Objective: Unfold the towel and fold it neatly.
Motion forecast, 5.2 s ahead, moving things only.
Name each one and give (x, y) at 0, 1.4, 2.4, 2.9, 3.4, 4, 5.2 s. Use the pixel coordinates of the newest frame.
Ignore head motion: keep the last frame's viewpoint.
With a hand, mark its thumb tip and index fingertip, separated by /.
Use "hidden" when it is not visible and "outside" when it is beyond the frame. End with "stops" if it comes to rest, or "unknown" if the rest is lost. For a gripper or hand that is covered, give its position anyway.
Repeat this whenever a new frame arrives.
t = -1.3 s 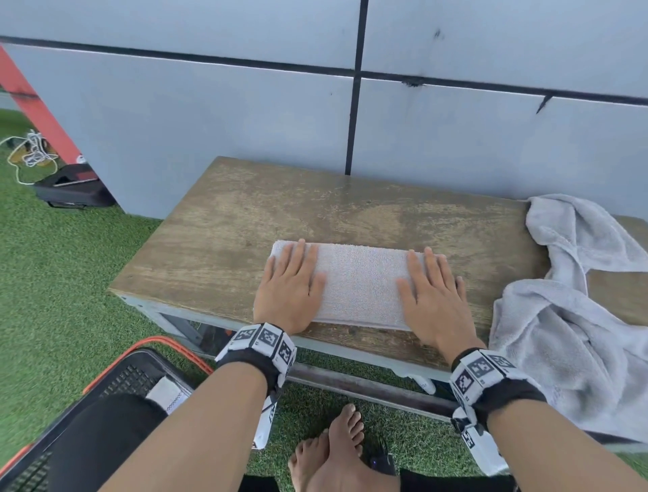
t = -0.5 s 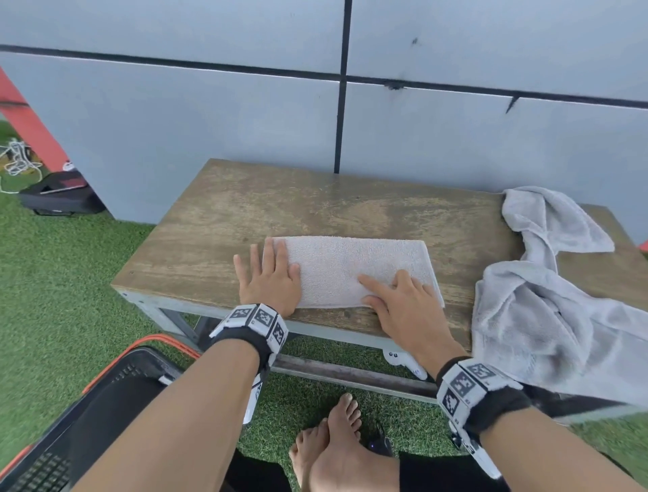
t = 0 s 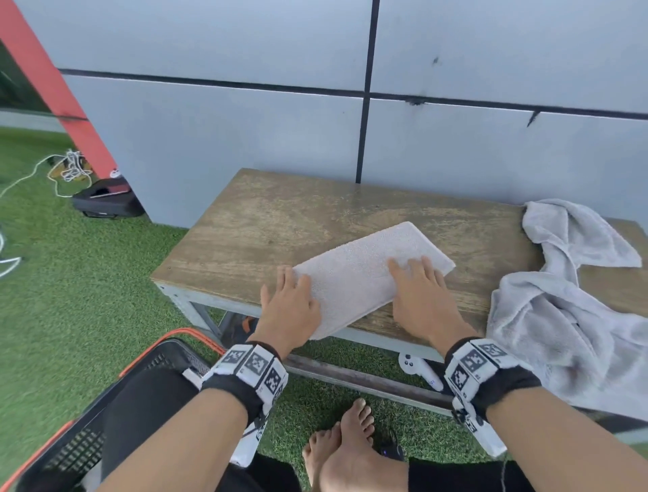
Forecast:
light grey towel with checkered stripe: (362, 276) (387, 294) (391, 280) (394, 278) (389, 275) (389, 283) (387, 306)
left hand: (313, 298)/(307, 286) (358, 297)/(350, 308) (367, 254)/(351, 278) (364, 251)/(351, 267) (381, 271)/(384, 248) (374, 270)/(350, 240) (368, 307)/(351, 310)
right hand: (402, 295)/(392, 259) (400, 299)/(406, 317) (416, 277)/(415, 286) (420, 278)/(421, 289) (391, 274)/(396, 252) (398, 280)/(418, 263) (407, 304)/(418, 299)

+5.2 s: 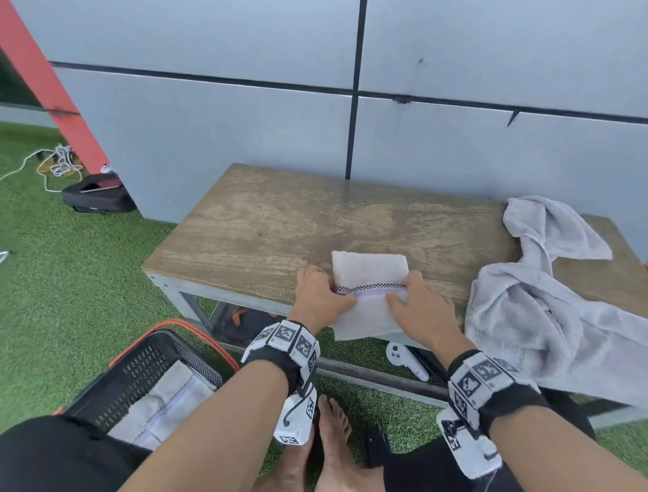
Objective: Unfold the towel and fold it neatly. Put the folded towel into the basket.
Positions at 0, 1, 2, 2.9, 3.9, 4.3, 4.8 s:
light grey towel with checkered stripe: (370, 292) (201, 322) (146, 420) (112, 442) (183, 386) stops
light grey towel with checkered stripe: (552, 327) (552, 327) (552, 327) (552, 327) (552, 327) (552, 327) (579, 334)
left hand: (353, 295)/(337, 298) (170, 326)/(174, 327) (123, 450)/(105, 462) (105, 455)/(96, 461) (246, 246)/(249, 240) (349, 245)/(356, 245) (453, 294)/(461, 292)
right hand: (391, 292)/(402, 287) (225, 303)/(228, 278) (162, 401)/(154, 397) (136, 415)/(132, 413) (270, 263)/(256, 264) (376, 259)/(367, 256) (514, 308)/(548, 303)

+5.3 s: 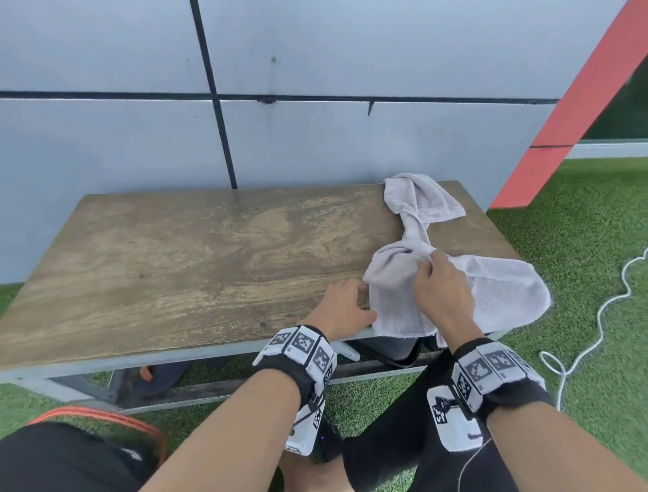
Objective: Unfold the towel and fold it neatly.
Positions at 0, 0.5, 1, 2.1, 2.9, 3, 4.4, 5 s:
light grey towel with checkered stripe: (456, 289) (340, 261) (222, 262) (226, 285) (258, 283) (257, 289) (212, 299) (240, 177)
left hand: (381, 315)/(368, 290) (322, 232)/(319, 233) (175, 199)/(176, 222) (228, 251)/(212, 207) (179, 251)/(179, 261) (177, 253)/(177, 260) (178, 294)/(173, 298) (223, 180)/(219, 192)
right hand: (428, 262)/(426, 272) (347, 148)/(353, 174) (298, 245)/(312, 266) (258, 221)/(241, 234) (325, 236)/(327, 249) (317, 245)/(314, 250) (263, 280)/(277, 294) (263, 179)/(275, 193)

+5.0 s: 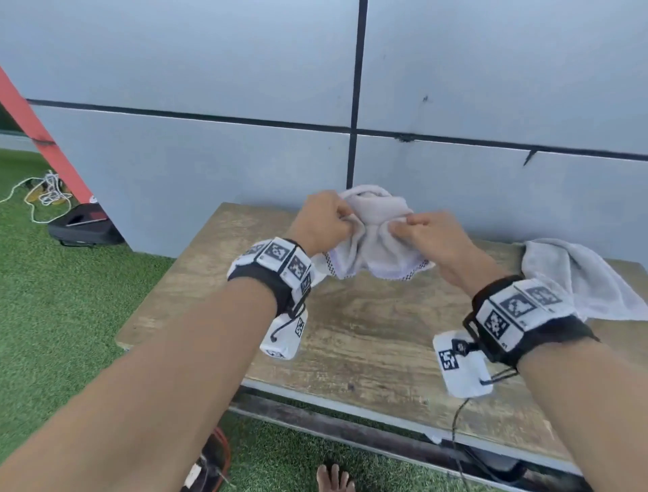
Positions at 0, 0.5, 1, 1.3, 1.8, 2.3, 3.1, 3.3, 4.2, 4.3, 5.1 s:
light grey towel with checkered stripe: (373, 235) (377, 176) (364, 161) (342, 171) (367, 205) (360, 280) (360, 309) (365, 315) (367, 309) (370, 307) (379, 369)
left hand: (348, 225)/(340, 234) (297, 143)/(308, 138) (299, 113)/(297, 110) (264, 120)/(264, 122) (279, 175)/(278, 180) (261, 301)/(253, 304) (255, 344)/(261, 346) (261, 355)/(267, 358) (269, 336)/(272, 336) (267, 321)/(269, 330) (280, 344)/(279, 371)
right hand: (389, 230)/(398, 247) (465, 132)/(455, 142) (460, 117)/(456, 124) (428, 132)/(425, 141) (462, 194)/(456, 204) (451, 327)/(443, 315) (465, 385)/(455, 382) (463, 396)/(455, 395) (471, 369)/(460, 378) (481, 355)/(483, 379) (492, 386)/(480, 400)

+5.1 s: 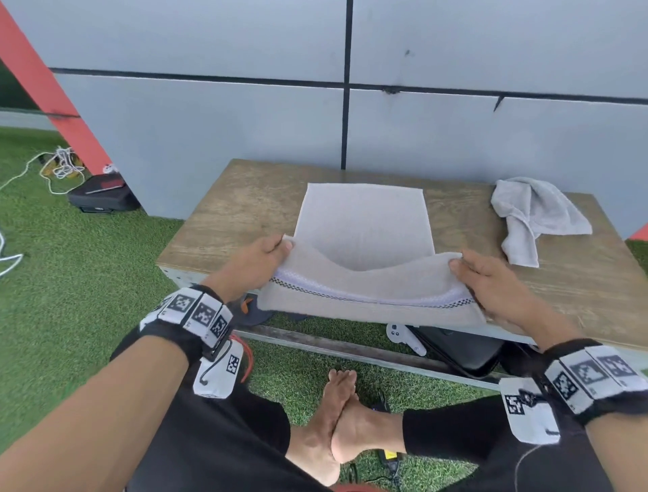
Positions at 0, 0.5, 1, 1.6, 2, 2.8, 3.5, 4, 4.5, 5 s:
light grey towel with checkered stripe: (367, 254) (365, 256) (364, 249) (361, 258) (353, 257) (358, 265) (363, 269) (365, 270) (366, 270) (378, 267)
left hand: (292, 238)/(292, 258) (294, 196)/(296, 210) (304, 183)/(300, 191) (306, 200)/(304, 198) (311, 209)/(309, 196) (368, 222)/(365, 219) (374, 223)/(368, 223) (382, 224)/(372, 228) (382, 223)/(375, 227) (377, 229)/(357, 236)
right hand: (449, 261)/(441, 273) (450, 208)/(445, 220) (425, 185)/(426, 194) (405, 204)/(414, 203) (381, 215)/(386, 214) (383, 214)/(375, 213) (384, 220)/(377, 221) (379, 220)/(381, 227) (381, 218)/(384, 226) (405, 203)/(405, 211)

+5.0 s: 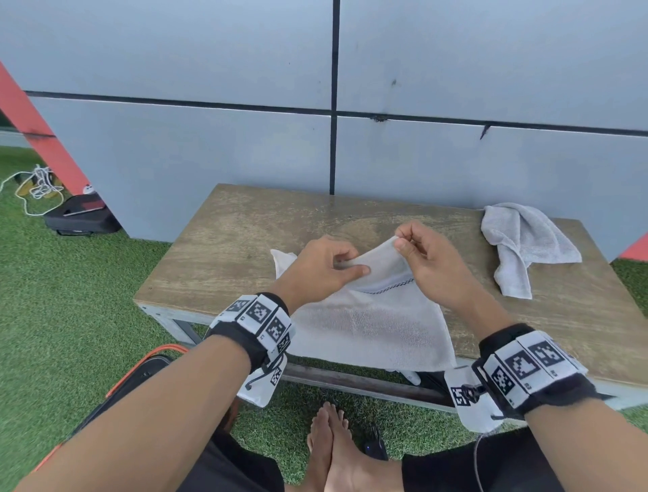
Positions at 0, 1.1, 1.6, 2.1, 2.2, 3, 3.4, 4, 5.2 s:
light grey towel with checkered stripe: (370, 309) (398, 304) (395, 306) (392, 302) (385, 296) (367, 206) (352, 321) (352, 310) (350, 315)
left hand: (369, 269)/(347, 275) (308, 286)/(301, 301) (292, 276)/(294, 284) (289, 260)/(291, 254) (286, 243)/(287, 235) (260, 195)/(258, 199) (268, 320)/(265, 325) (279, 274)/(273, 280) (279, 281)/(272, 283)
right hand: (396, 243)/(397, 251) (472, 195)/(464, 203) (496, 202)/(487, 216) (497, 204)/(489, 215) (494, 199)/(488, 209) (466, 172)/(461, 182) (440, 304)/(440, 316) (423, 269)/(427, 279) (409, 282)/(414, 282)

